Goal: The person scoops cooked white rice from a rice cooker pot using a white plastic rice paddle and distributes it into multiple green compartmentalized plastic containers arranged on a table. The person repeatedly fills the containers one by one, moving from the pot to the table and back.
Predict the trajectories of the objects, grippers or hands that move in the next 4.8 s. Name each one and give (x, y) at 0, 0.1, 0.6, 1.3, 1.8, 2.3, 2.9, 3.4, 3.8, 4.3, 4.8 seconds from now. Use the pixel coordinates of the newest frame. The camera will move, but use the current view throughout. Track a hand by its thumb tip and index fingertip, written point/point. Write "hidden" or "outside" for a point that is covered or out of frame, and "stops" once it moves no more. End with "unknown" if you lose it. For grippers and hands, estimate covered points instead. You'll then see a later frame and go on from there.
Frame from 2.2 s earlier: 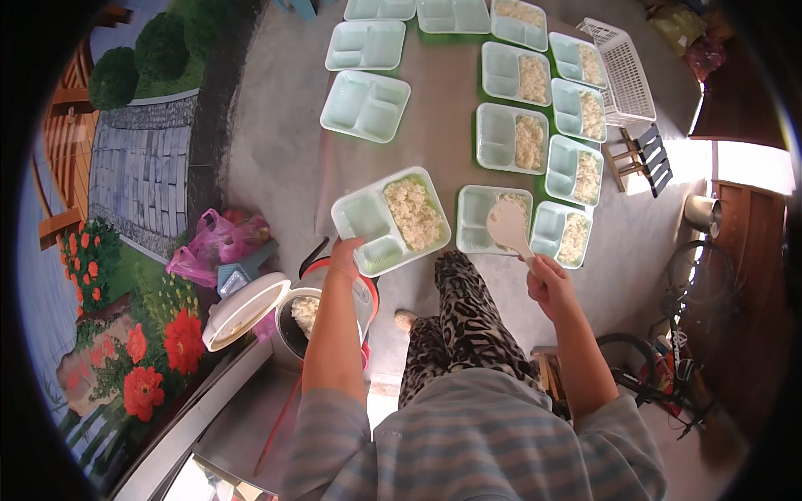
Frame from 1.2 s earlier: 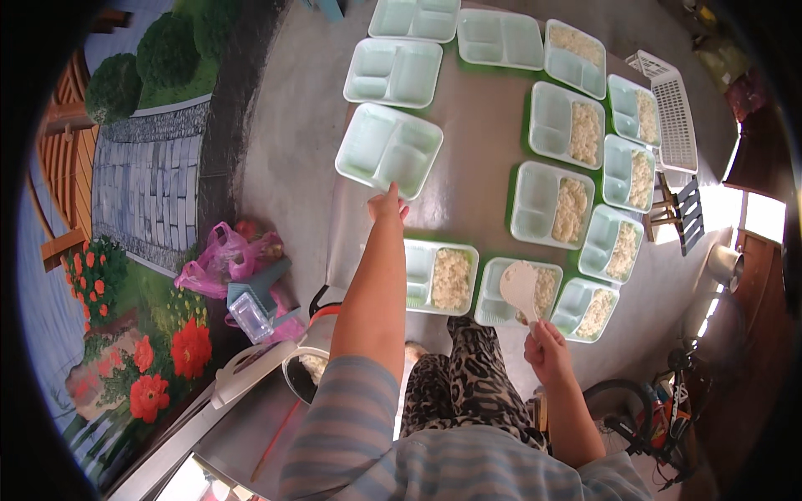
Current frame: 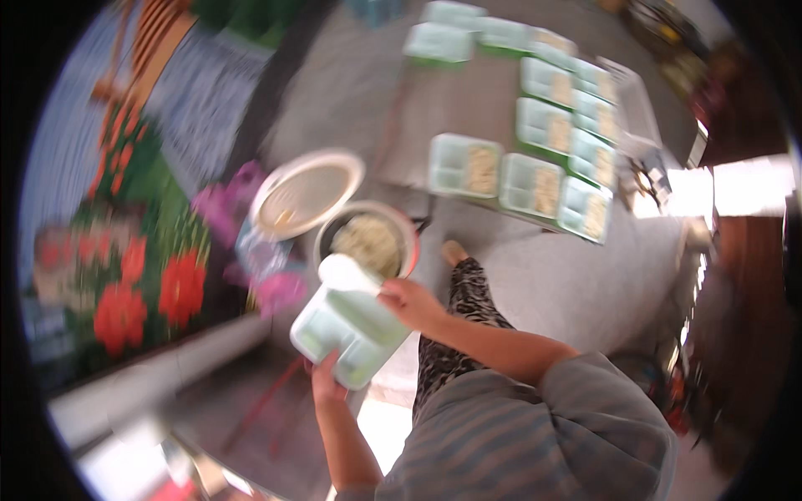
white plastic rice paddle: (350, 276) (344, 285) (369, 237) (369, 263) (363, 237) (345, 252) (355, 279) (344, 270) (359, 230) (360, 243) (363, 251)
green compartment container: (351, 331) (349, 337) (380, 316) (378, 303) (366, 317) (345, 302) (339, 308) (342, 312) (349, 322) (352, 315) (355, 315)
left hand: (335, 349)/(333, 338) (333, 356)/(330, 346) (364, 316)/(361, 307) (367, 308)/(355, 296) (365, 336)/(365, 329) (351, 324)/(347, 317) (347, 331)/(343, 324) (350, 335)/(347, 328) (352, 345)/(351, 339) (355, 336)/(354, 330) (355, 337)/(354, 330)
right hand: (380, 298)/(384, 295) (376, 298)/(378, 295) (385, 236)/(394, 233) (369, 261)/(381, 256) (373, 229)/(387, 230) (373, 255)/(378, 249) (384, 275)/(388, 267) (371, 262)/(381, 256) (373, 232)/(382, 232) (367, 241)/(379, 240) (366, 248)/(377, 250)

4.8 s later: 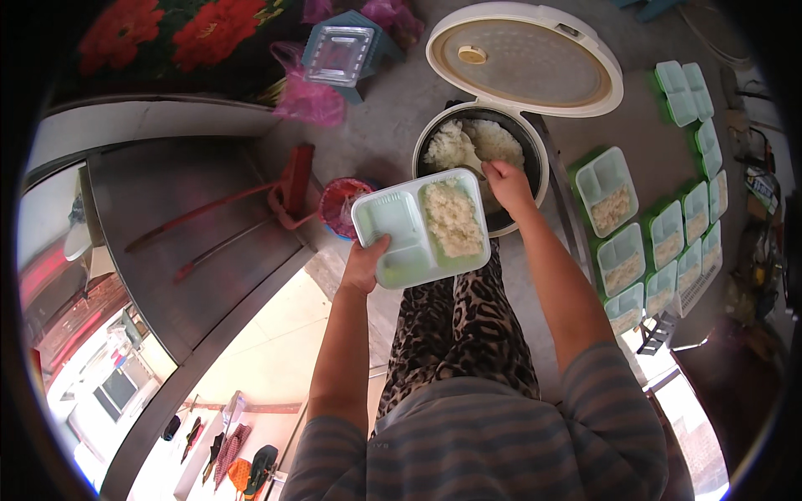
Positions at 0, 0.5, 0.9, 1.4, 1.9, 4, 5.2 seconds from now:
white plastic rice paddle: (474, 162) (504, 189) (517, 199) (537, 271) (578, 269) (506, 441) (717, 252)
green compartment container: (421, 227) (423, 227) (443, 227) (453, 251) (455, 287) (396, 328) (664, 216)
left hand: (387, 237)/(387, 226) (391, 239)/(392, 223) (406, 247)/(404, 223) (403, 266)/(404, 234) (397, 288)/(402, 254) (353, 312)/(364, 284) (605, 201)/(600, 177)
right hand: (483, 164)/(487, 175) (530, 217)/(534, 215) (535, 256)/(544, 229) (567, 330)/(575, 306) (595, 342)/(611, 314) (577, 469)/(576, 463) (704, 305)/(711, 287)

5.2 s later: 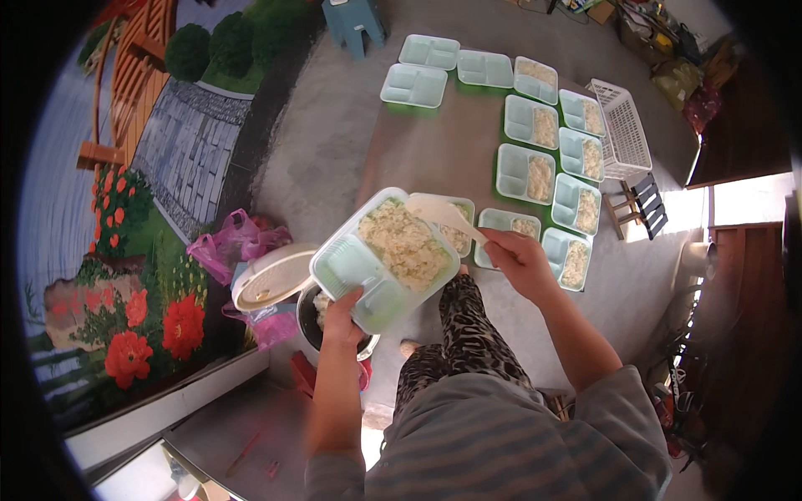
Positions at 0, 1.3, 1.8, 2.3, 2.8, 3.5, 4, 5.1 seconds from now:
white plastic rice paddle: (442, 214) (522, 190) (494, 144) (423, 207) (343, 306) (353, 296) (343, 321) (371, 316)
green compartment container: (385, 259) (460, 170) stops
green compartment container: (414, 85) (414, 85) (436, 108) (383, 241) (328, 376) (345, 371) (358, 371) (361, 376)
left hand: (361, 290)/(359, 273) (416, 118)/(416, 127) (440, 154)/(438, 157) (414, 294)/(411, 289) (343, 390)/(348, 384) (351, 372)/(347, 362) (361, 368)/(358, 357) (365, 369)/(363, 360)
right hand: (489, 250)/(480, 231) (537, 209)/(526, 208) (502, 169)/(496, 169) (444, 237)/(443, 240) (369, 314)/(372, 315) (360, 293)/(368, 289) (365, 317)/(363, 315) (375, 315)/(382, 315)

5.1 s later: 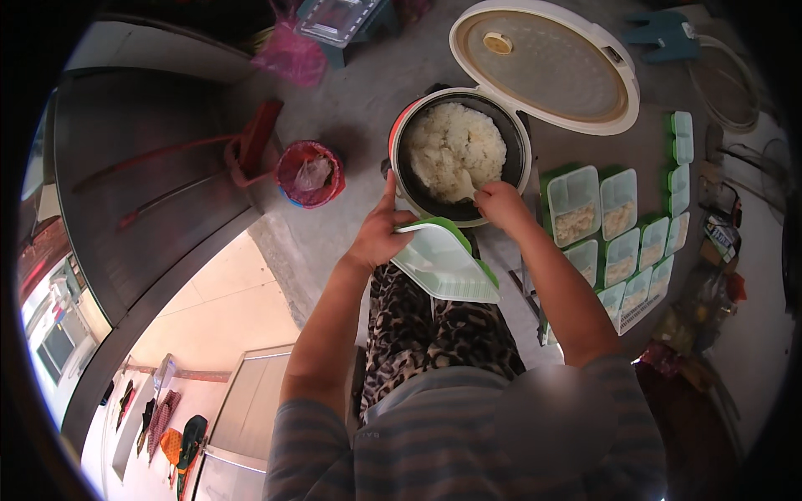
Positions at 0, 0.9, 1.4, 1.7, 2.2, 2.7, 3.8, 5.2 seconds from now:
white plastic rice paddle: (469, 192) (437, 174) (465, 173) (474, 175) (453, 185) (453, 155) (457, 153) (462, 131)
right hand: (477, 197)/(480, 205) (451, 185)/(457, 188) (489, 190)/(494, 194) (496, 180)/(500, 185) (469, 189)/(479, 193) (475, 172)/(480, 175) (488, 165)/(495, 171) (476, 158)/(482, 164)

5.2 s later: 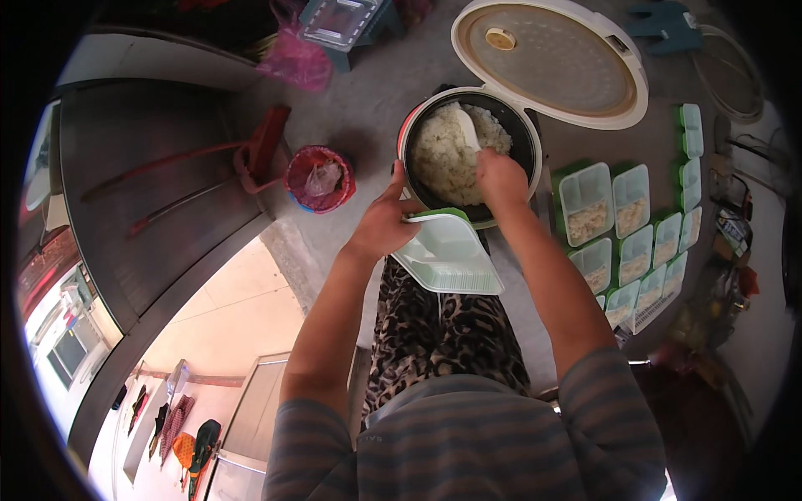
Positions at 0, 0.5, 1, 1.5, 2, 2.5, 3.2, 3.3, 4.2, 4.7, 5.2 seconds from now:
white plastic rice paddle: (467, 130) (446, 149) (476, 154) (489, 170) (484, 209) (496, 161) (453, 164) (447, 163) (483, 167) (489, 163) (468, 202)
green compartment container: (446, 253) (448, 261) (433, 264) (437, 218) (414, 214) (398, 233) (381, 239) (382, 238) (403, 225) (419, 215) (417, 204)
left hand: (413, 225)/(424, 213) (418, 227)/(430, 216) (390, 276)/(389, 250) (405, 248)/(399, 233) (387, 250)/(379, 232) (371, 268)/(364, 249) (354, 273)/(350, 255) (354, 273)/(350, 255) (373, 258)/(370, 240) (389, 248)/(383, 226) (386, 242)/(380, 221)
right hand: (483, 157)/(489, 164) (462, 156)/(465, 166) (501, 162)/(496, 176) (530, 205)/(529, 188) (527, 243)/(523, 223) (529, 200)/(523, 177) (476, 168)/(479, 166) (470, 164)/(474, 164) (521, 179)/(518, 174) (520, 214)/(513, 189) (519, 231)/(508, 211)

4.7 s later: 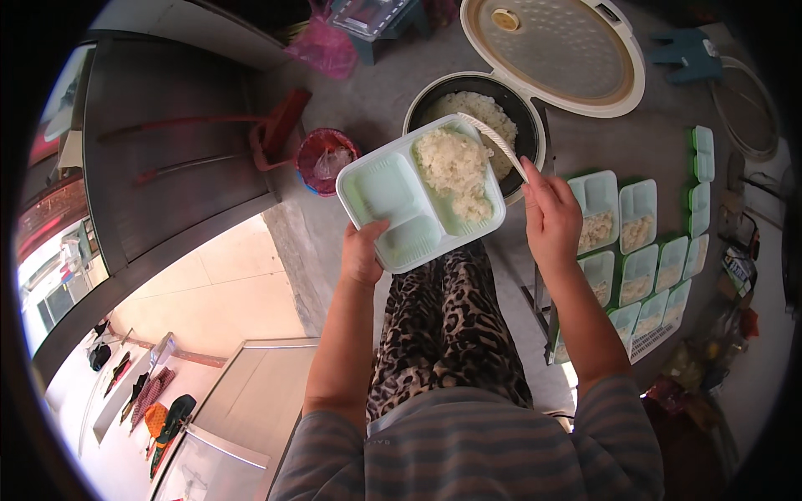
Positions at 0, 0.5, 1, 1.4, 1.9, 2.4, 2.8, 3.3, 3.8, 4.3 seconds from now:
white plastic rice paddle: (494, 139) (469, 177) (485, 179) (465, 138) (466, 174) (451, 137) (447, 157) (472, 160) (462, 162) (467, 152)
green compartment container: (420, 193) (419, 182) (384, 181) (364, 207) (368, 208) (370, 210) (371, 209) (372, 210) (373, 207) (405, 184)
left hand: (385, 221)/(383, 201) (383, 215)/(381, 196) (352, 218)/(349, 200) (333, 242)/(330, 220) (336, 240)/(334, 220) (339, 240)/(337, 222) (339, 238)/(337, 220) (339, 236)/(338, 219) (339, 238)/(340, 220) (367, 219)/(366, 196)
right hand: (522, 195)/(516, 166) (520, 215)/(509, 189) (532, 214)/(521, 192) (492, 169)/(487, 151) (495, 185)/(496, 185) (473, 151)/(474, 147) (482, 163)/(487, 163) (498, 165)/(501, 168) (485, 163)/(484, 162) (518, 190)/(508, 166)

